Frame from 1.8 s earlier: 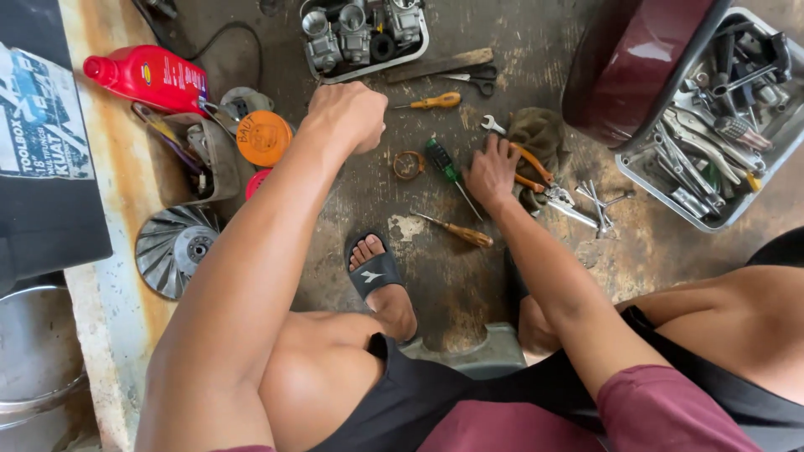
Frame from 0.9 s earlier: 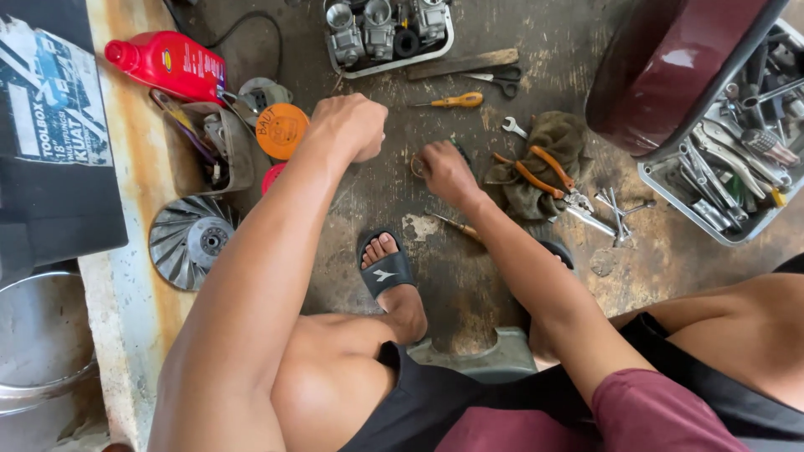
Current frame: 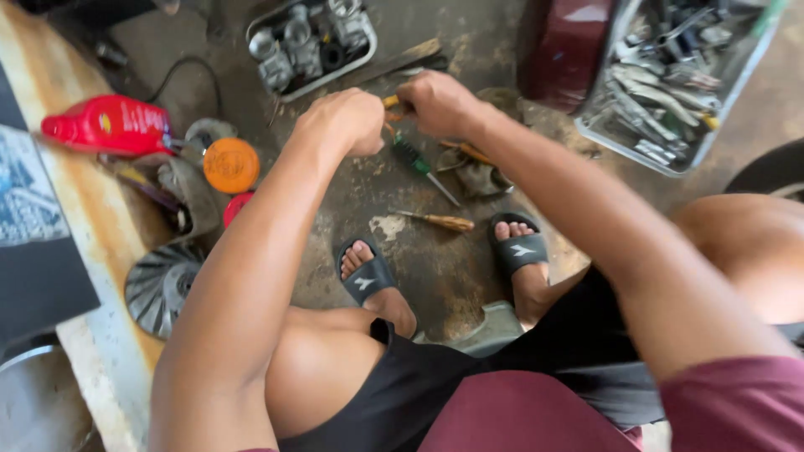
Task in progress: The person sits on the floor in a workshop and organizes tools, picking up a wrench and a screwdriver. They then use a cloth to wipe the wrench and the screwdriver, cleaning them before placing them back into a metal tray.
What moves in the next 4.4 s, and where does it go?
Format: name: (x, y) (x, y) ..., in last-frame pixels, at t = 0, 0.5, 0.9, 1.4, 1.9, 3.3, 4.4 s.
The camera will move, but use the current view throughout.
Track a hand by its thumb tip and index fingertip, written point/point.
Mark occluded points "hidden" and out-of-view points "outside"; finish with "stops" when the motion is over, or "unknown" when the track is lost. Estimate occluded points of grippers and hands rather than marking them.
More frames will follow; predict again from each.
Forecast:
short orange hose piece: (392, 126) outside hidden outside outside hidden hidden
left hand: (365, 141)/(358, 132) outside outside outside outside outside (611, 195)/(592, 172)
right hand: (412, 114)/(413, 110) outside outside outside outside outside (513, 249)/(515, 246)

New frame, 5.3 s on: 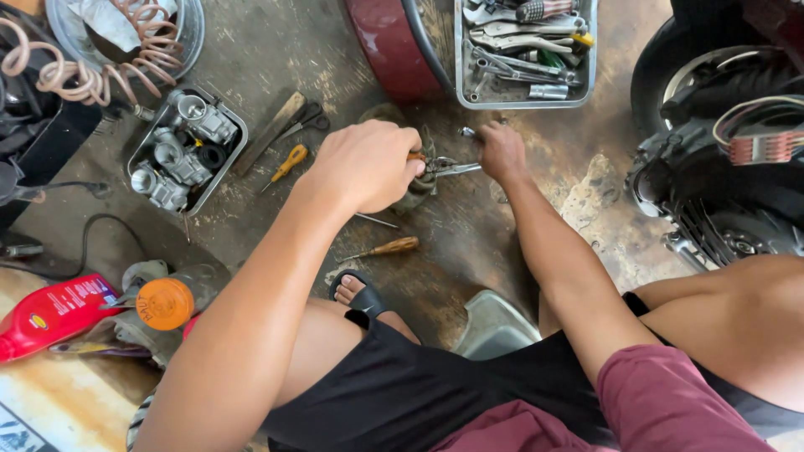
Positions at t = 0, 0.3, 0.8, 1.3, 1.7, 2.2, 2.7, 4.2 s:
bunch of small metal wrenches: (470, 132) (495, 150) (496, 168) (497, 184) (504, 180) (518, 129) (550, 82) hidden
large orange-handled pliers: (423, 163) (423, 163) (423, 163) (423, 163) (423, 163) (445, 171) (437, 174) (551, 107)
left hand: (411, 164)/(410, 156) (416, 151)/(415, 156) (446, 187)/(435, 189) (485, 186)/(474, 188) (490, 195)/(484, 196) (429, 173)/(431, 165) (427, 167)/(428, 163) (483, 160)/(469, 148)
right hand: (477, 142)/(480, 140) (488, 144)/(490, 136) (487, 159)/(484, 150) (485, 174)/(485, 167) (488, 174)/(489, 170) (519, 141)/(513, 139) (520, 99)/(518, 96) (549, 101)/(539, 121)

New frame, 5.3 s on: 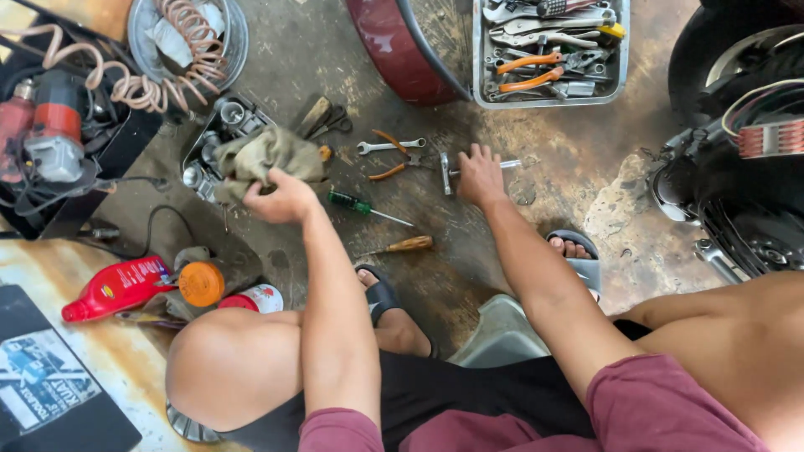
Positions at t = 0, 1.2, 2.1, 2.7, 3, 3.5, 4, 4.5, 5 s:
small orange-handled cutting pliers: (402, 157) (400, 156) (543, 46) (526, 58) stops
olive cloth rag: (266, 161) (300, 236) stops
T-shaped socket wrench: (475, 169) (442, 164) (551, 85) (550, 101) (548, 100) (551, 90) (545, 93) stops
green-handled screwdriver: (361, 207) (374, 207) (439, 176) (446, 175) (445, 175) (449, 176) (460, 169) (492, 137) (532, 35)
left hand: (271, 177)/(260, 183) (367, 199)/(369, 197) (439, 187)/(436, 170) (445, 188)/(443, 174) (447, 186)/(443, 172) (451, 187)/(447, 173) (463, 180)/(458, 167) (490, 155)/(486, 128) (411, 159)/(414, 155)
right hand: (467, 179)/(465, 163) (419, 185)/(432, 160) (539, 57)/(546, 73) (558, 94)/(552, 93) (548, 91)/(559, 96) (546, 89)/(567, 92) (536, 94)/(539, 88) (492, 120)/(494, 120) (560, 5)/(549, 32)

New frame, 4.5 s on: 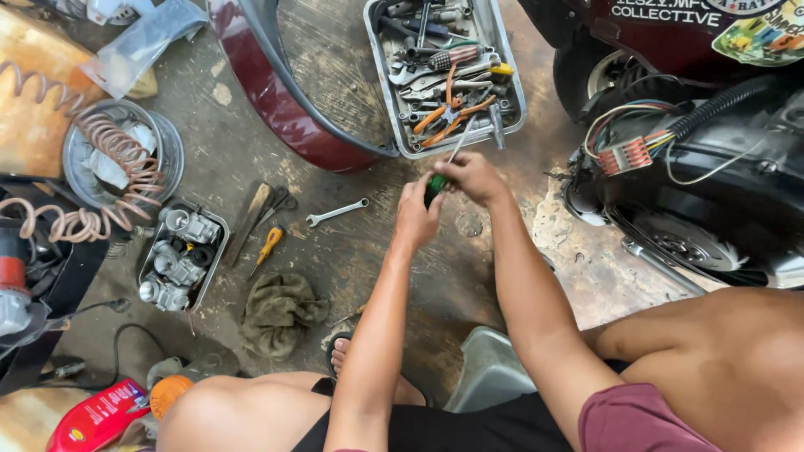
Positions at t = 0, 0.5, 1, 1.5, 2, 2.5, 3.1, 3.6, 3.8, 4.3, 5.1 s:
olive cloth rag: (281, 313) (281, 313) (281, 313) (281, 313) (281, 313) (281, 313) (277, 267) (297, 233) (276, 236) (303, 228) (321, 249)
green-handled screwdriver: (438, 181) (451, 83) (416, 101) stops
silver combination wrench: (338, 212) (338, 212) (342, 204) (349, 213) (308, 248) (201, 299) (218, 246) (264, 275) (257, 257) (279, 276) (267, 272)
left hand: (441, 198)/(431, 174) (370, 216)/(372, 211) (343, 212)/(342, 208) (345, 225)/(344, 217) (306, 251)/(311, 246) (192, 309)/(197, 298) (205, 264)/(217, 255) (273, 277)/(272, 271) (263, 271)/(266, 263) (285, 280)/(285, 276) (267, 283)/(272, 279)
right hand: (435, 165)/(437, 164) (468, 53)/(466, 76) (451, 72)/(476, 94) (466, 97)/(467, 98) (347, 235)/(344, 248) (295, 332)/(265, 299) (272, 238)/(257, 241) (283, 219)/(282, 229) (245, 219)/(256, 233) (300, 220)/(297, 234) (300, 211)/(312, 243)

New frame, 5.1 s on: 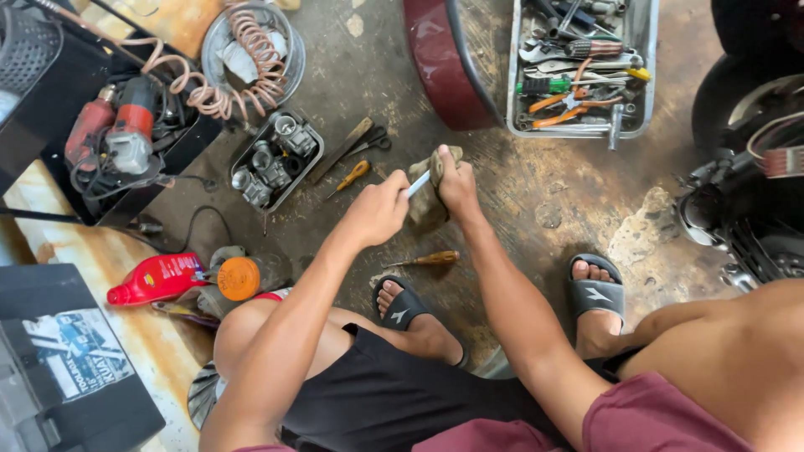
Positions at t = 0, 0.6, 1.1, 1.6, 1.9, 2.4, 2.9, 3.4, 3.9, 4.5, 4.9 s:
olive cloth rag: (428, 195) (438, 204) (422, 153) (446, 171) (446, 174) (447, 168) (453, 167) (469, 152) (461, 166) (462, 220) (477, 238)
silver combination wrench: (417, 185) (389, 154) (404, 183) (419, 173) (420, 174) (416, 175) (416, 167) (421, 167) (412, 158) (412, 167) (376, 164)
left hand: (405, 197)/(405, 197) (371, 140)/(376, 147) (408, 164)/(412, 189) (418, 185)/(410, 196) (416, 186)/(403, 192) (411, 188)/(402, 188) (413, 177)/(407, 176) (414, 174)/(420, 186) (398, 165)/(389, 177) (401, 179)/(403, 178) (375, 174)/(377, 171)
right hand: (443, 147)/(437, 182) (416, 172)/(427, 187) (416, 151)/(407, 158) (434, 135)/(428, 157) (439, 132)/(428, 157) (436, 140)/(427, 166) (439, 131)/(432, 158) (439, 128)/(438, 150) (440, 131)/(439, 155) (442, 237)/(448, 210) (420, 268)/(422, 256)

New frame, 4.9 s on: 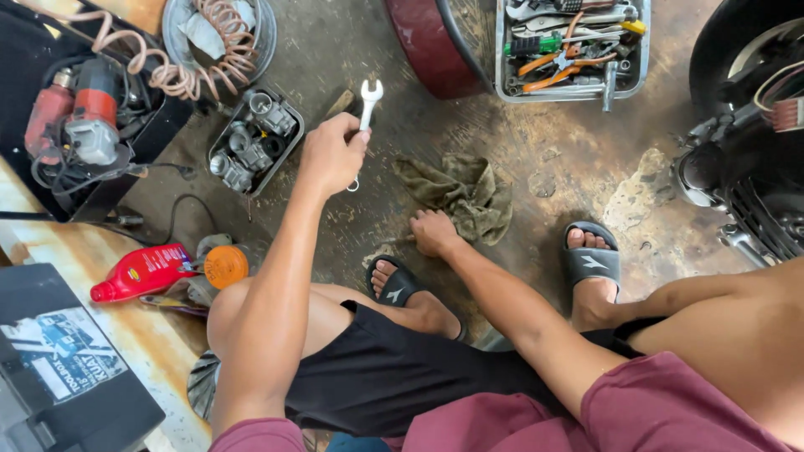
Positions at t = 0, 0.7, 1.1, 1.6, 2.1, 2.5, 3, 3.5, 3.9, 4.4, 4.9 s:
olive cloth rag: (465, 195) (465, 195) (465, 195) (460, 189) (421, 134) (379, 141) (380, 154) (384, 151) (392, 138) (382, 159) (378, 160)
silver combination wrench: (364, 128) (365, 138) (369, 116) (326, 94) (314, 89) (282, 75) (290, 83) (311, 84) (321, 98) stops
wooden-handled screwdriver: (415, 234) (414, 164) (393, 150) (364, 118) (356, 121) (327, 103) (341, 105) (351, 102) (397, 69) (358, 81) (349, 92)
left hand: (363, 138)/(365, 136) (368, 141)/(370, 145) (386, 125)/(391, 121) (345, 88)/(354, 89) (336, 77)/(340, 91) (309, 66)/(317, 82) (325, 76)/(324, 92) (336, 76)/(344, 79) (340, 92)/(353, 102) (325, 91)/(337, 118) (351, 92)/(347, 80)
right hand: (417, 239)/(418, 227) (406, 167)/(390, 152) (391, 166)/(383, 132) (454, 210)/(468, 190) (423, 130)/(414, 103) (366, 166)/(382, 155) (359, 130)/(389, 160) (369, 131)/(378, 152) (402, 91)/(392, 122) (372, 118)/(370, 142) (356, 136)/(365, 154)

